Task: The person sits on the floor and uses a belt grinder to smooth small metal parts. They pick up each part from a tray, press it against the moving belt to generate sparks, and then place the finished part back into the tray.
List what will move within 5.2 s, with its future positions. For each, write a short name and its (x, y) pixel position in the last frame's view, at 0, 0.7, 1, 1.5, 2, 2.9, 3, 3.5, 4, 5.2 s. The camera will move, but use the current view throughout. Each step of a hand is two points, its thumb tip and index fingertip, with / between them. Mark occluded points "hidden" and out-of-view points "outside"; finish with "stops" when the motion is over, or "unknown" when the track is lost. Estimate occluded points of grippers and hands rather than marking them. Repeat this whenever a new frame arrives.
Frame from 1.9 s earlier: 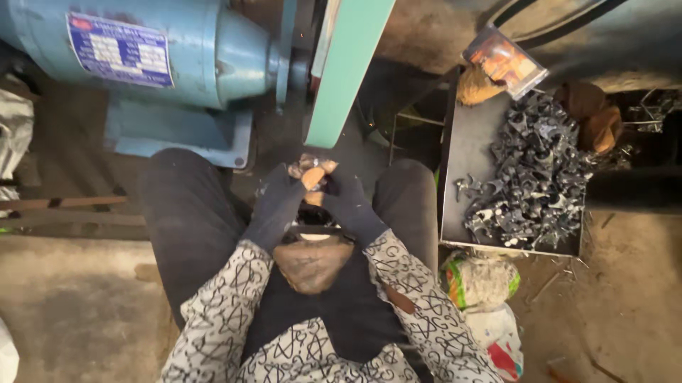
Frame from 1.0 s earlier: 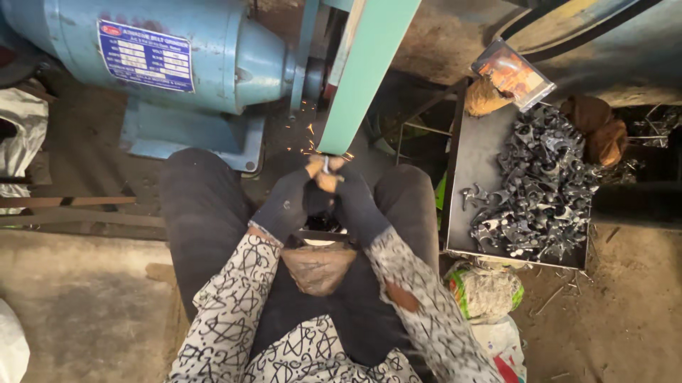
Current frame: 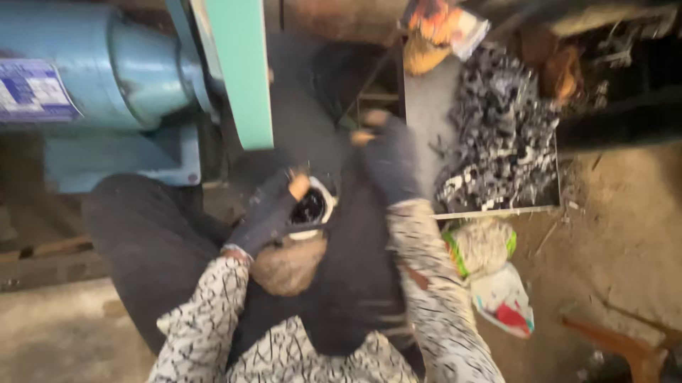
small forked metal part: hidden (270, 162) (274, 150) (251, 163) (238, 155) (269, 156) (260, 161) (251, 156) (257, 153) (259, 169)
left hand: (298, 181)/(300, 170) (263, 167)/(271, 165) (273, 162)/(279, 159) (245, 172)/(248, 159) (229, 161)/(237, 160) (271, 158)/(275, 156) (265, 164)/(270, 161) (253, 160)/(257, 160) (250, 160)/(255, 158) (255, 177)/(258, 180)
right hand: (359, 135)/(367, 122) (273, 166)/(269, 168) (279, 144)/(279, 135) (262, 173)/(258, 169) (242, 164)/(241, 161) (276, 165)/(271, 165) (271, 170)/(267, 172) (255, 168)/(250, 170) (261, 161)/(256, 163) (256, 205)/(254, 168)

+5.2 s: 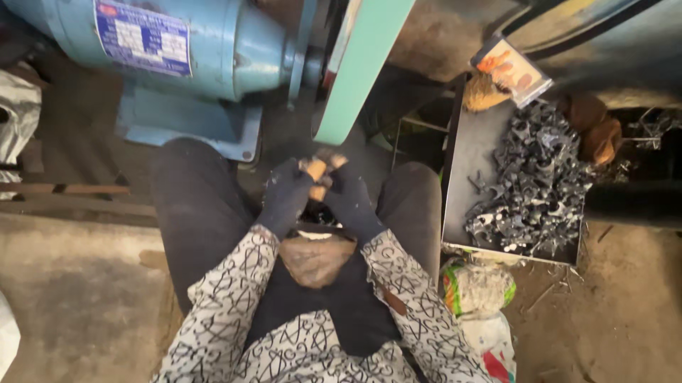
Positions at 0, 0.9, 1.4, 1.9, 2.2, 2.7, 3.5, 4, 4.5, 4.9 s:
small forked metal part: (478, 183) (478, 183) (425, 176) (359, 167) (329, 166) (345, 145) (308, 141) (327, 170) (338, 151) (327, 145)
left hand: (316, 167)/(315, 171) (318, 155)/(317, 158) (356, 198)/(347, 184) (344, 187)/(337, 174) (323, 173)/(322, 165) (346, 157)/(344, 160) (304, 144)/(303, 143) (315, 159)/(319, 160) (343, 151)/(344, 160) (324, 150)/(322, 151)
right hand: (314, 193)/(321, 159) (329, 159)/(325, 155) (469, 171)/(489, 154) (372, 169)/(375, 160) (333, 172)/(328, 176) (352, 138)/(352, 126) (312, 153)/(307, 147) (326, 175)/(326, 167) (342, 158)/(338, 159) (327, 161)/(317, 149)

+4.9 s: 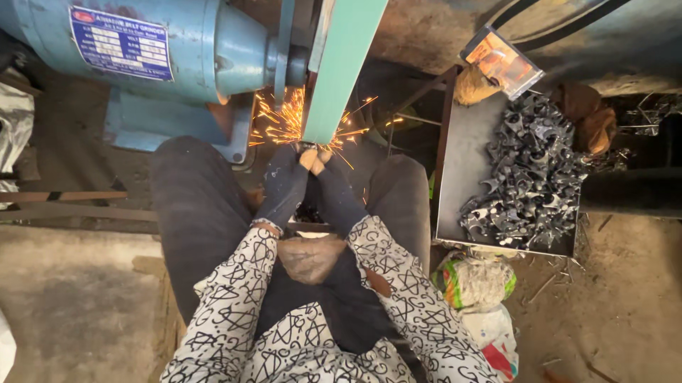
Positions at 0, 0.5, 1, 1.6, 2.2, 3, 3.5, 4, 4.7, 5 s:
small forked metal part: (313, 146) (306, 145) (319, 169) (317, 162) (311, 151) hidden hidden hidden hidden hidden
small forked metal part: hidden hidden hidden hidden hidden hidden hidden hidden (336, 201) (334, 182)
left hand: (312, 150)/(311, 151) (298, 153)/(302, 151) (304, 163)/(317, 160) (312, 171)/(312, 182) (300, 155)/(322, 153) (335, 185)/(322, 160) (355, 202)/(345, 181) (343, 212)/(341, 185) (327, 179)/(343, 185) (331, 174)/(337, 174)
right hand: (315, 162)/(305, 149) (307, 152)/(304, 149) (308, 184)/(304, 161) (309, 192)/(314, 157) (313, 157)/(308, 152) (416, 180)/(442, 164) (461, 204)/(485, 195) (471, 190)/(483, 183) (338, 212)/(342, 202) (331, 183)/(327, 185)

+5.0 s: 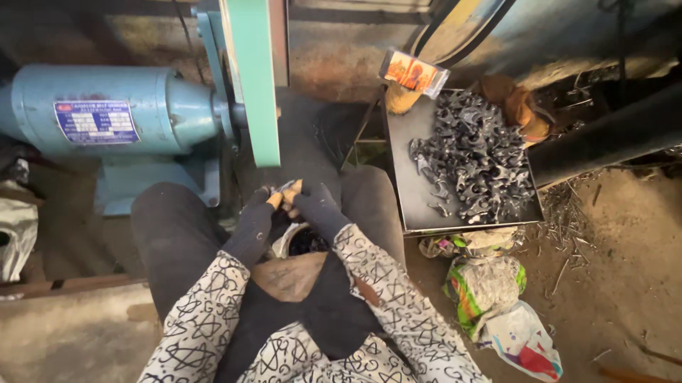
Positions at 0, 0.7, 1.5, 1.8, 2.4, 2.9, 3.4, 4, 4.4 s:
small forked metal part: (285, 188) (282, 162) (256, 168) (253, 169) (281, 168) (265, 166) (259, 167) (271, 173) (266, 181)
left hand: (281, 182)/(287, 182) (278, 170)/(283, 171) (248, 170)/(252, 171) (247, 174)/(255, 179) (281, 168)/(286, 173) (266, 171)/(269, 174) (251, 173)/(254, 177) (260, 180)/(269, 173) (267, 192)/(267, 194)
right hand: (280, 188)/(279, 192) (286, 163)/(286, 156) (257, 174)/(253, 173) (255, 175)/(256, 175) (285, 174)/(282, 177) (267, 173)/(259, 172) (260, 173)/(259, 173) (267, 181)/(258, 173) (265, 206)/(264, 179)

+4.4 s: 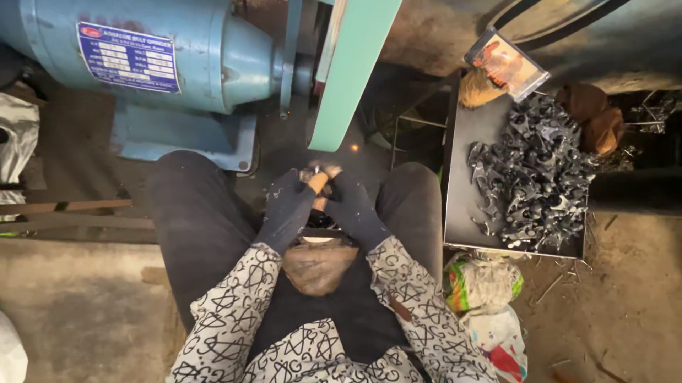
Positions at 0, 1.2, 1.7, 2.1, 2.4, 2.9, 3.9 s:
small forked metal part: (317, 170) (320, 157) hidden hidden hidden hidden hidden
small forked metal part: hidden hidden hidden (461, 154) (322, 187) (331, 167) (314, 154)
left hand: (315, 181)/(313, 182) (321, 165)/(321, 166) (355, 204)/(344, 192) (365, 194)/(361, 184) (317, 172)/(323, 176) (330, 173)/(330, 166) (301, 162)/(307, 155)
right hand: (313, 203)/(316, 168) (335, 170)/(336, 162) (465, 172)/(478, 160) (449, 161)/(461, 152) (326, 216)/(330, 184) (338, 170)/(331, 172) (312, 164)/(306, 166)

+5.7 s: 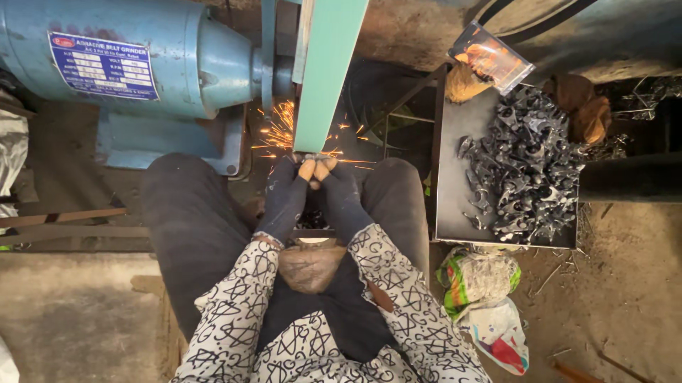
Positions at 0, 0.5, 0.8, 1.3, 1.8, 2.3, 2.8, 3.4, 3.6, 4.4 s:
small forked metal part: (312, 156) (299, 168) (311, 172) (302, 172) (307, 158) (305, 160) hidden hidden hidden hidden
small forked metal part: hidden hidden hidden hidden hidden hidden hidden (476, 135) (324, 179) (326, 152)
left hand: (310, 161)/(312, 159) (299, 174)/(294, 170) (298, 172)/(310, 169) (303, 182)/(303, 183) (300, 163)/(319, 161) (298, 165)/(293, 164) (337, 196)/(328, 183) (343, 196)/(339, 185) (322, 178)/(325, 176) (322, 164)/(320, 164)
right hand: (311, 161)/(305, 162) (305, 179)/(303, 164) (303, 189)/(297, 170) (300, 203)/(304, 168) (304, 166)/(302, 162) (312, 170)/(307, 166) (454, 147)/(469, 125) (489, 122)/(479, 124) (335, 181)/(339, 166) (328, 153)/(329, 143)

